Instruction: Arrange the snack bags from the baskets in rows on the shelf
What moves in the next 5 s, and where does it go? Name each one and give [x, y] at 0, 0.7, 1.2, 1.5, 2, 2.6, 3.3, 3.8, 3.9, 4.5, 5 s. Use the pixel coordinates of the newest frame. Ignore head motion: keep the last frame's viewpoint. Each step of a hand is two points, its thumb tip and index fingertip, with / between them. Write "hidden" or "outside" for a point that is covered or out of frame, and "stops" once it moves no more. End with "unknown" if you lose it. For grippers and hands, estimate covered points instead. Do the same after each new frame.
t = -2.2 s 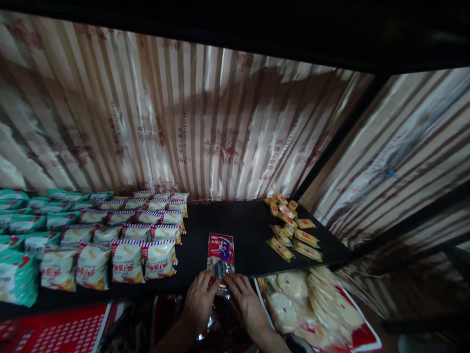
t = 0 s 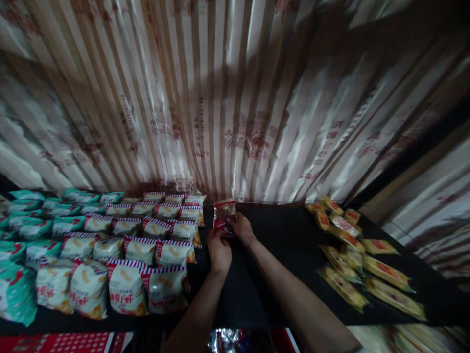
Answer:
right hand: [227, 219]/[229, 217] [245, 232]/[244, 223] unknown

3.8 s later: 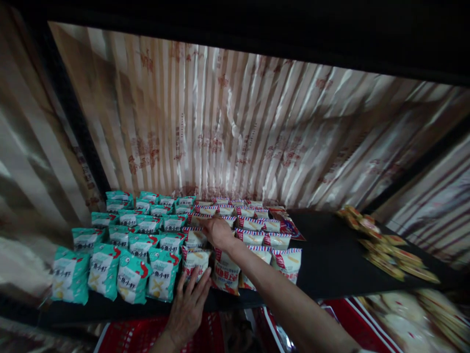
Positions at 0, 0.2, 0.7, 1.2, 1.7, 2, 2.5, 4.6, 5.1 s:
left hand: [205, 295]/[213, 280] [205, 295]/[214, 279] [208, 296]/[213, 278] [208, 293]/[212, 277] [206, 293]/[212, 277] [206, 297]/[212, 277] [208, 305]/[219, 288] [214, 309]/[224, 291] [215, 309]/[223, 289]
right hand: [204, 229]/[202, 228] [207, 216]/[205, 218] [211, 204]/[212, 211] [213, 197]/[213, 198] [202, 196]/[203, 201] [212, 194]/[211, 199] [248, 292]/[241, 275] [229, 217]/[227, 214] [226, 212]/[225, 214]

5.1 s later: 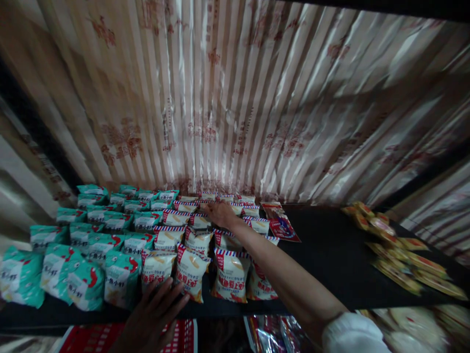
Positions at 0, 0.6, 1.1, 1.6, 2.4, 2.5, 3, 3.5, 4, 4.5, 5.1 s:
left hand: [178, 321]/[189, 299] [182, 315]/[188, 297] [177, 321]/[188, 300] [179, 328]/[189, 302] [215, 339]/[227, 321] [224, 331]/[239, 318] [231, 321]/[243, 306] [232, 319]/[243, 303] stops
right hand: [205, 209]/[206, 211] [203, 188]/[208, 192] [224, 191]/[222, 190] [242, 337]/[235, 304] [271, 280]/[258, 261] [263, 253]/[251, 242] [236, 239]/[230, 237] [238, 221]/[234, 221] [235, 208]/[235, 210] [234, 200]/[236, 209] [266, 197]/[259, 202]

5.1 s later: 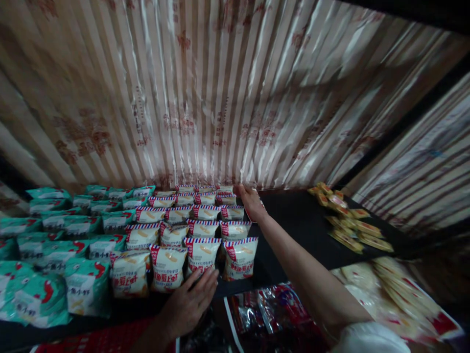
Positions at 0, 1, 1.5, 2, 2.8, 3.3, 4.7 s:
left hand: [208, 300]/[217, 283] [207, 300]/[219, 286] [208, 302]/[218, 285] [210, 300]/[220, 282] [204, 299]/[217, 283] [210, 303]/[233, 290] [318, 305]/[327, 300]
right hand: [239, 183]/[233, 189] [254, 266]/[250, 251] [264, 249]/[249, 237] [261, 229]/[245, 221] [247, 199]/[235, 199] [274, 227]/[266, 222] [266, 217]/[261, 206]

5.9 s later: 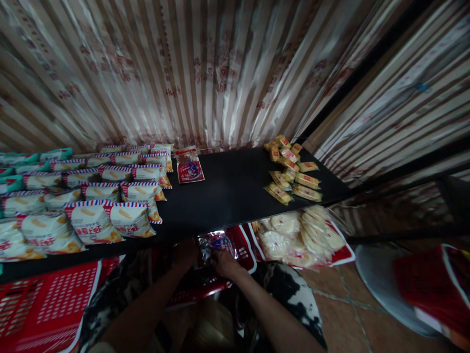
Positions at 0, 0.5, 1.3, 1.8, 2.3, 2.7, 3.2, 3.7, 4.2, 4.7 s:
red and purple snack packet: [215, 245] [213, 246] [217, 273] [218, 279] [218, 276] [213, 243] [207, 198] [193, 172] [191, 168] [189, 167]
left hand: [196, 244]/[197, 246] [205, 252]/[208, 256] [208, 280]/[205, 285] [196, 283]/[194, 280] [213, 284]/[210, 276] [208, 266]/[214, 252] [215, 233]/[217, 216] [191, 191]/[195, 180] [189, 185]/[193, 175] [190, 186]/[192, 177]
right hand: [212, 263]/[211, 261] [215, 263]/[213, 261] [237, 289]/[228, 283] [234, 271]/[228, 273] [232, 258]/[223, 250] [223, 261]/[214, 241] [213, 202]/[212, 200] [199, 167]/[198, 170] [199, 167]/[198, 168] [196, 166]/[195, 158]

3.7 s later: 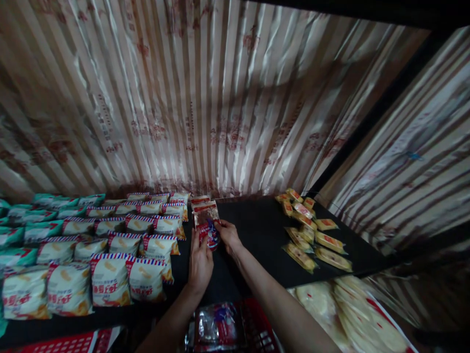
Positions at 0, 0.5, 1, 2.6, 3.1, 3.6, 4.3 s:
right hand: [213, 221]/[212, 224] [213, 220]/[211, 219] [210, 219]/[209, 209] [200, 340]/[191, 330] [222, 338]/[221, 345] [219, 338]/[216, 339] [227, 338]/[227, 341]

